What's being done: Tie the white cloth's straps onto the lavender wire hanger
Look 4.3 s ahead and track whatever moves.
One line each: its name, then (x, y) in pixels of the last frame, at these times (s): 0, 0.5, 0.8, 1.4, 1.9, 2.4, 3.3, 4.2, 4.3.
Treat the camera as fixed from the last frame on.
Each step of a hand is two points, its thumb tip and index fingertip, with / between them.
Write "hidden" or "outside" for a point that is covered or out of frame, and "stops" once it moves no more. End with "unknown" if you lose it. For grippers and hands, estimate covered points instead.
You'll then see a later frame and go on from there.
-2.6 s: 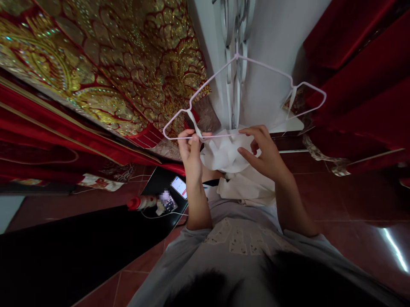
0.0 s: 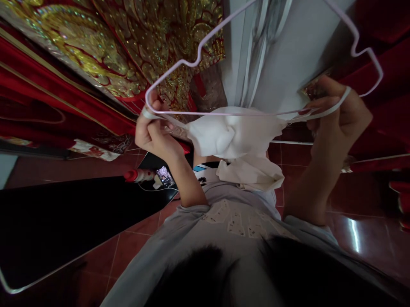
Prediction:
lavender wire hanger: (269, 61) (277, 63) (278, 59) (275, 56) (270, 59) (264, 65) stops
white cloth with straps: (240, 145) (242, 145) (246, 145) (251, 143) (251, 141) (244, 146) (236, 143) (248, 144) (247, 144)
left hand: (144, 116)/(154, 107) (188, 79)/(176, 75) (192, 72)/(188, 62) (198, 93)/(199, 98) (201, 94)/(197, 99) (210, 99)/(200, 102) (150, 103)/(158, 93) (184, 91)/(194, 116) (183, 91)/(193, 116)
right hand: (332, 99)/(319, 80) (322, 109)/(319, 83) (315, 109)/(316, 86) (388, 93)/(377, 91) (315, 89)/(342, 60) (249, 132)/(249, 116) (255, 132)/(254, 116) (345, 81)/(360, 54) (346, 79)/(370, 51)

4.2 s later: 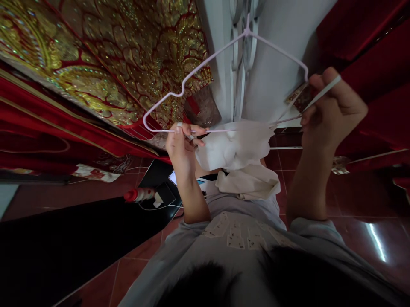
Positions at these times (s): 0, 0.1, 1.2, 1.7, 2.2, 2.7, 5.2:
lavender wire hanger: (242, 89) (243, 89) (255, 86) (258, 86) (263, 84) (244, 86) (255, 88)
white cloth with straps: (238, 157) (238, 157) (231, 159) (236, 159) (238, 158) (245, 153) (243, 174)
left hand: (176, 117)/(187, 136) (175, 118)/(186, 136) (158, 130)/(156, 124) (192, 101)/(189, 108) (184, 125)/(194, 130) (165, 118)/(178, 129) unknown
right hand: (314, 96)/(320, 75) (314, 94)/(328, 72) (286, 127)/(274, 112) (283, 129)/(272, 118) (281, 128)/(282, 109) (342, 99)/(369, 75) (263, 132)/(258, 125)

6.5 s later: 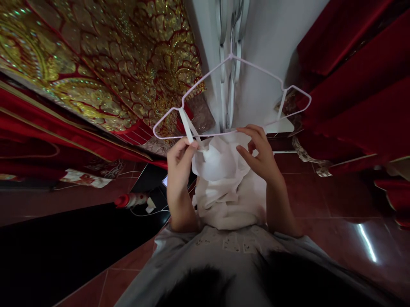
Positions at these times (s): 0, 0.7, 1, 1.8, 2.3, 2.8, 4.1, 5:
left hand: (195, 141)/(197, 151) (167, 139)/(175, 131) (174, 139)/(184, 139) (177, 136)/(186, 139) (177, 145)/(177, 136) (184, 102)/(178, 120) (183, 129)/(190, 138) (163, 136)/(166, 131)
right hand: (238, 149)/(236, 131) (234, 152)/(233, 135) (246, 146)/(246, 129) (326, 111)/(356, 88) (245, 140)/(245, 131) (243, 149)/(246, 133) (289, 128)/(302, 116) (239, 153)/(234, 136)

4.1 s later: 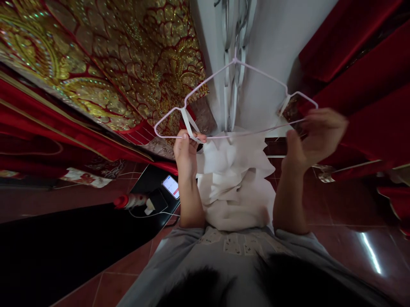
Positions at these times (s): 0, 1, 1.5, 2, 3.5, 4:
left hand: (186, 130)/(193, 139) (166, 137)/(169, 132) (185, 132)/(189, 142) (183, 131)/(187, 143) (176, 126)/(177, 128) (182, 125)/(181, 132)
right hand: (292, 131)/(304, 118) (241, 155)/(236, 138) (266, 132)/(269, 129) (271, 121)/(272, 104) (242, 152)/(247, 138) (316, 113)/(329, 100)

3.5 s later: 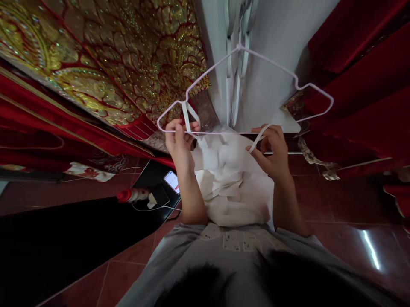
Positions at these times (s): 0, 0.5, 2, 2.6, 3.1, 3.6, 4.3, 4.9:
white cloth with straps: (231, 176) (238, 171) (231, 176) (231, 174) (235, 172) (237, 174) (230, 174) (238, 174)
left hand: (176, 120)/(178, 123) (182, 119)/(182, 127) (212, 137)/(213, 135) (187, 121)/(188, 124) (187, 122)/(184, 123) (194, 125)/(191, 122) (192, 112)/(185, 112) (195, 120)/(192, 123)
right hand: (245, 148)/(249, 133) (325, 107)/(340, 92) (242, 141)/(241, 138) (248, 144)/(249, 136) (288, 108)/(287, 93) (282, 126)/(278, 116) (251, 141)/(253, 139) (265, 134)/(280, 117)

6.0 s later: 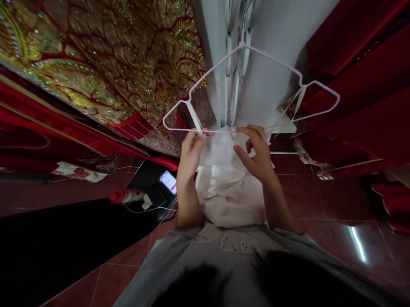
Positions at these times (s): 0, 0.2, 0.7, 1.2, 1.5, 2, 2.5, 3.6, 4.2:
lavender wire hanger: (246, 92) (241, 95) (240, 94) (235, 94) (235, 95) (238, 93) (242, 94) (244, 92) (236, 94)
left hand: (207, 133)/(207, 134) (198, 141)/(210, 144) (167, 124)/(163, 119) (194, 127)/(196, 129) (192, 125)/(194, 129) (193, 125)/(194, 128) (182, 131)/(184, 126) (189, 109)/(187, 107) (184, 123)/(187, 129)
right hand: (234, 147)/(234, 131) (235, 144)/(234, 131) (237, 145)/(235, 132) (278, 127)/(280, 112) (273, 118)/(269, 109) (331, 120)/(342, 103) (251, 139)/(247, 128) (248, 141)/(251, 129) (273, 133)/(292, 110)

